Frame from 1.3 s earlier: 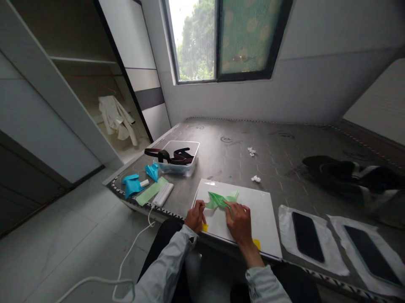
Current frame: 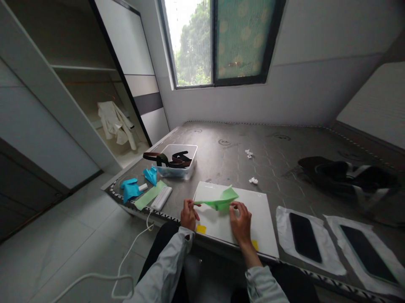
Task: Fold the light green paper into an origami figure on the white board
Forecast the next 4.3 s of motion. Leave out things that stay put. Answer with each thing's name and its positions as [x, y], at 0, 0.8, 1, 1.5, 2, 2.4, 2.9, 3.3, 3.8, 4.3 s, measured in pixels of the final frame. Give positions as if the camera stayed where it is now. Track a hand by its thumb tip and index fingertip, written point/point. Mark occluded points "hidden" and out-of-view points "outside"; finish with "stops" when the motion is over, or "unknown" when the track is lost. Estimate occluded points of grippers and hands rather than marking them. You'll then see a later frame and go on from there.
light green square paper: [219, 201] [230, 227] [230, 227] [229, 222] [231, 222] [232, 223] [233, 219] [228, 215] stops
left hand: [192, 201]/[193, 204] [224, 213]/[215, 204] [224, 216]/[215, 204] [212, 212]/[207, 208] [214, 220]/[206, 213] [215, 219]/[211, 220] [209, 222]/[202, 222] [205, 225]/[208, 221] [193, 224]/[196, 216] [187, 227]/[190, 219]
right hand: [231, 206]/[230, 205] [247, 204]/[242, 205] [252, 204]/[247, 204] [257, 204]/[252, 204] [259, 205]/[256, 204] [260, 205]/[257, 204] [259, 198]/[262, 195] [233, 216]/[233, 203] [271, 220]/[272, 213] [271, 239]/[270, 230]

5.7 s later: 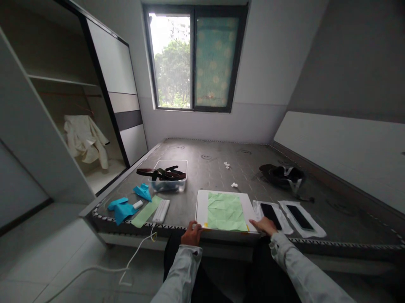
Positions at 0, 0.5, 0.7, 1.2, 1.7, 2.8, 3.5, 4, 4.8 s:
left hand: [199, 229]/[201, 225] [198, 230]/[200, 232] [197, 230]/[200, 231] [199, 226]/[204, 224] [248, 246]/[250, 234] [247, 235]/[249, 238] stops

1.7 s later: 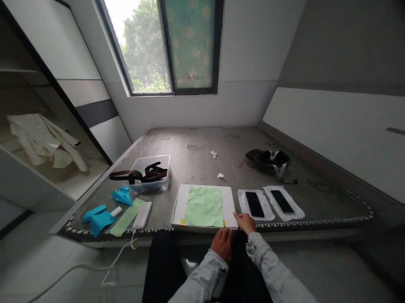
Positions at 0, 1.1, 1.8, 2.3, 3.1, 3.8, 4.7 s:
left hand: [230, 241]/[232, 229] [229, 230]/[231, 232] stops
right hand: [233, 212]/[237, 222] [234, 213]/[236, 222] [236, 212]/[236, 218] [235, 210]/[236, 217] [228, 212]/[231, 214] [232, 202]/[234, 209] [239, 218]/[238, 216]

